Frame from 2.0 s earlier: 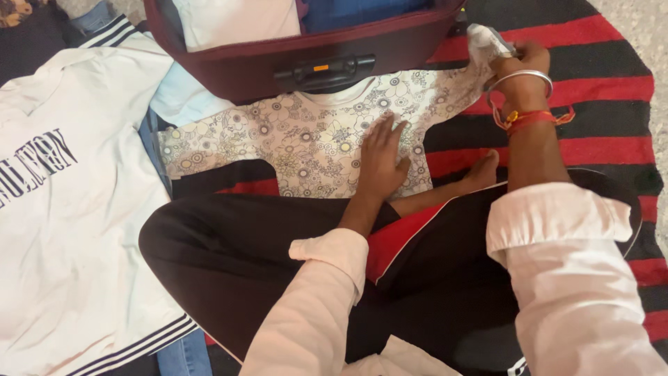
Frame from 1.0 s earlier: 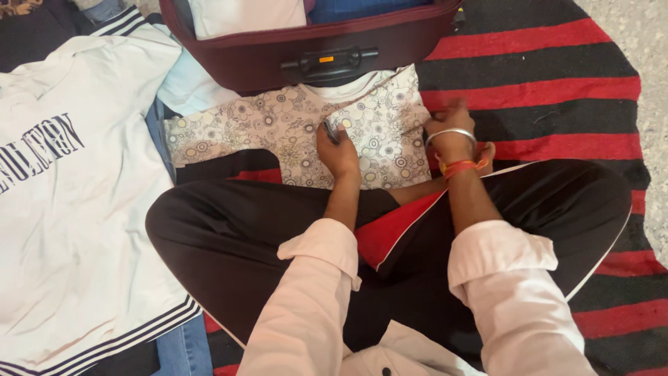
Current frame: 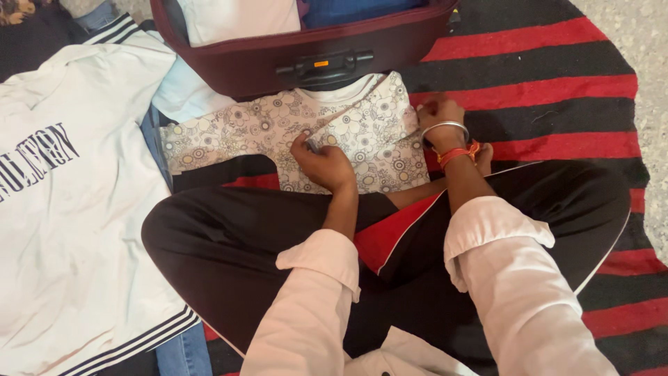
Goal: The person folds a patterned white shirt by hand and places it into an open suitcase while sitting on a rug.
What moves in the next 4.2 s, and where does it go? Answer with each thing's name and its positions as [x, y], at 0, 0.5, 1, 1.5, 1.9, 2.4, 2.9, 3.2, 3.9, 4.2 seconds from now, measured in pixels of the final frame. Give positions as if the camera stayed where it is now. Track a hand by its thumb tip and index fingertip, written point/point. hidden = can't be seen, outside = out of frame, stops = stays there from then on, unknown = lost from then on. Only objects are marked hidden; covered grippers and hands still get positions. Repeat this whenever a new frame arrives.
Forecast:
patterned white shirt: [344, 134] [344, 135] [336, 134] [336, 134] [336, 134] [336, 134] [348, 140] [348, 134] [330, 139] [344, 137]
left hand: [324, 149]/[304, 133] [311, 160]/[294, 147] [375, 164]/[365, 120] [382, 162]/[350, 120] [379, 161]/[344, 123] [339, 143]/[320, 130] [176, 137]/[148, 120] [168, 134]/[157, 129] [305, 111]/[303, 99] [360, 157]/[360, 142]
right hand: [422, 107]/[426, 104] [415, 124]/[416, 116] [406, 117]/[410, 84] [375, 135]/[386, 89] [368, 145]/[387, 95] [364, 165]/[360, 107] [297, 180]/[289, 151] [322, 143]/[314, 135] [364, 121]/[346, 120] [392, 121]/[366, 129]

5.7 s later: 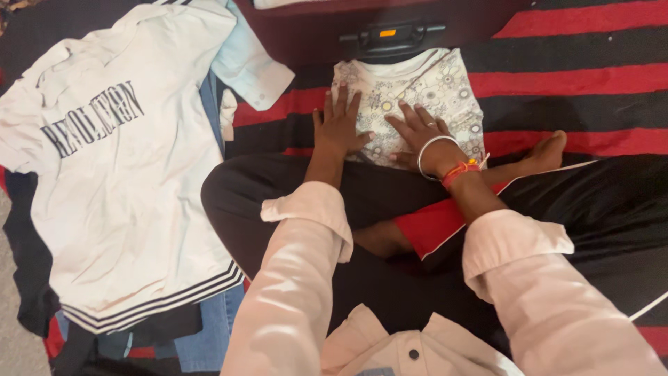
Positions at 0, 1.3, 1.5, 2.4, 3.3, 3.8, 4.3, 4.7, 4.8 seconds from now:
patterned white shirt: [402, 113] [403, 124] [399, 121] [400, 109] [398, 98] [397, 102] [398, 111] stops
left hand: [373, 135]/[359, 89] [341, 158]/[315, 126] [338, 161]/[313, 128] [319, 125]/[307, 110] [330, 96]/[302, 86] [337, 116]/[328, 119] [382, 122]/[363, 85] [387, 139]/[372, 92] [388, 137]/[371, 90]
right hand: [393, 153]/[389, 112] [473, 165]/[489, 148] [470, 160]/[481, 149] [486, 117]/[484, 105] [470, 85]/[491, 68] [455, 101]/[466, 95] [411, 125]/[422, 78] [422, 113]/[435, 75] [423, 111]/[437, 72]

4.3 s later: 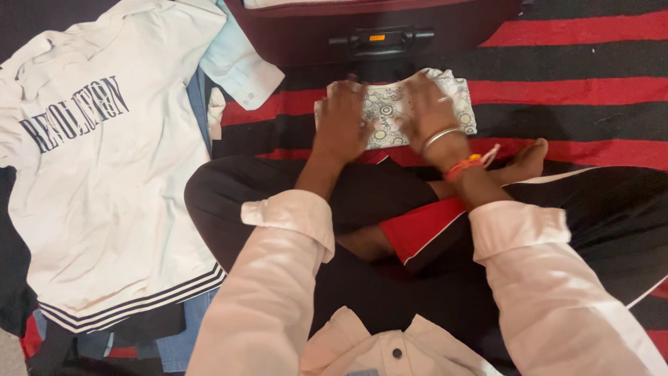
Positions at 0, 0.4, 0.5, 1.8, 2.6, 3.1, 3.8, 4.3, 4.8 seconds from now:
patterned white shirt: [392, 112] [396, 110] [396, 110] [397, 114] [426, 110] [425, 109] [422, 104] [399, 106] [401, 103]
left hand: [377, 122]/[358, 84] [381, 139]/[367, 92] [382, 137]/[367, 90] [342, 117]/[337, 113] [407, 105]/[399, 98] [419, 119]/[393, 81] [425, 134]/[399, 97] [388, 108]/[370, 94] [393, 123]/[372, 101]
right hand: [405, 126]/[416, 80] [417, 114]/[430, 76] [417, 112]/[431, 74] [456, 109]/[474, 102] [464, 109]/[475, 98] [464, 108]/[473, 96] [462, 103]/[474, 80] [405, 130]/[413, 105] [398, 129]/[401, 100]

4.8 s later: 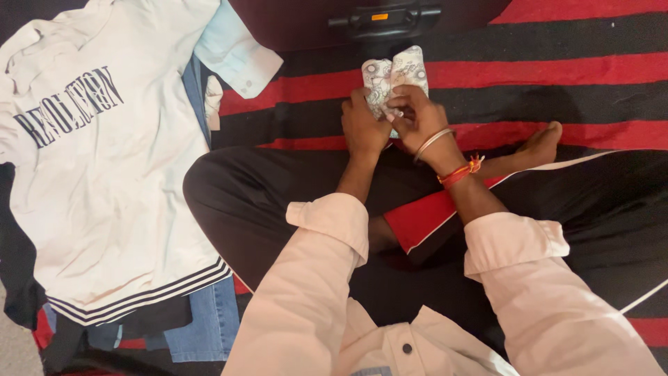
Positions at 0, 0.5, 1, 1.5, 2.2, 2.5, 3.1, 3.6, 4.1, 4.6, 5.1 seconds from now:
left hand: [388, 113]/[365, 91] [386, 111]/[369, 107] [376, 89]/[381, 84] [393, 106]/[388, 100] [392, 104]/[371, 83] [387, 117]/[361, 94] [407, 111]/[392, 76] [385, 111]/[381, 108] [385, 111]/[382, 101] [383, 101]/[388, 104] [393, 104]/[387, 94]
right hand: [392, 118]/[395, 89] [390, 148]/[393, 93] [406, 119]/[416, 80] [424, 110]/[423, 87] [413, 117]/[432, 87] [411, 130]/[426, 98] [405, 120]/[416, 81] [418, 112]/[419, 108] [417, 111]/[417, 103] [418, 105]/[404, 89] [417, 108]/[415, 95]

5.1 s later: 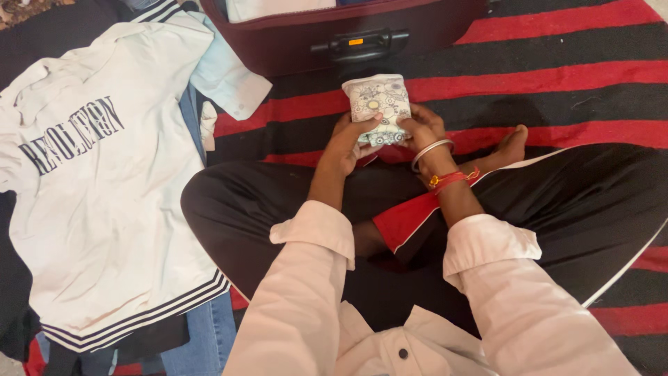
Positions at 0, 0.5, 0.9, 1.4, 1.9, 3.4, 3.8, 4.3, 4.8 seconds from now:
patterned white shirt: [378, 109] [376, 107] [387, 112] [391, 113] [393, 109] [393, 109] [388, 114] stops
left hand: [378, 117]/[372, 107] [377, 119]/[367, 105] [381, 129]/[377, 109] [378, 127]/[351, 118] [393, 120]/[389, 94] [389, 136]/[378, 104] [369, 129]/[350, 107] [370, 138]/[353, 115] [368, 150]/[369, 111]
right hand: [401, 120]/[399, 108] [394, 120]/[396, 106] [410, 104]/[395, 105] [408, 114]/[433, 99] [395, 123]/[413, 91] [399, 134]/[404, 105] [407, 127]/[426, 106] [404, 130]/[418, 116] [404, 129]/[417, 119]

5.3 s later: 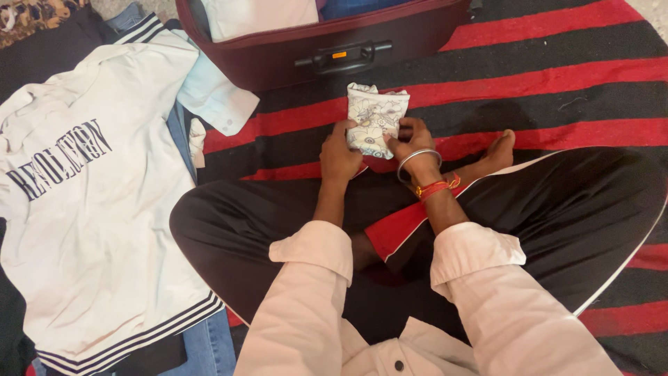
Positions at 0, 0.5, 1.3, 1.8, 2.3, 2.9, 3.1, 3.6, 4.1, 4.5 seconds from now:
left hand: [354, 148]/[351, 121] [366, 157]/[357, 120] [361, 150]/[352, 119] [366, 135]/[362, 134] [361, 137]/[357, 127] [367, 128]/[360, 126] [382, 130]/[374, 115] [387, 130]/[367, 103] [371, 131]/[362, 122] [363, 138]/[334, 110]
right hand: [386, 137]/[401, 122] [387, 134]/[398, 116] [389, 139]/[401, 120] [388, 136]/[399, 118] [395, 122]/[386, 119] [402, 131]/[401, 118] [402, 134]/[402, 116] [398, 137]/[416, 106] [393, 144]/[404, 116] [392, 142]/[405, 117]

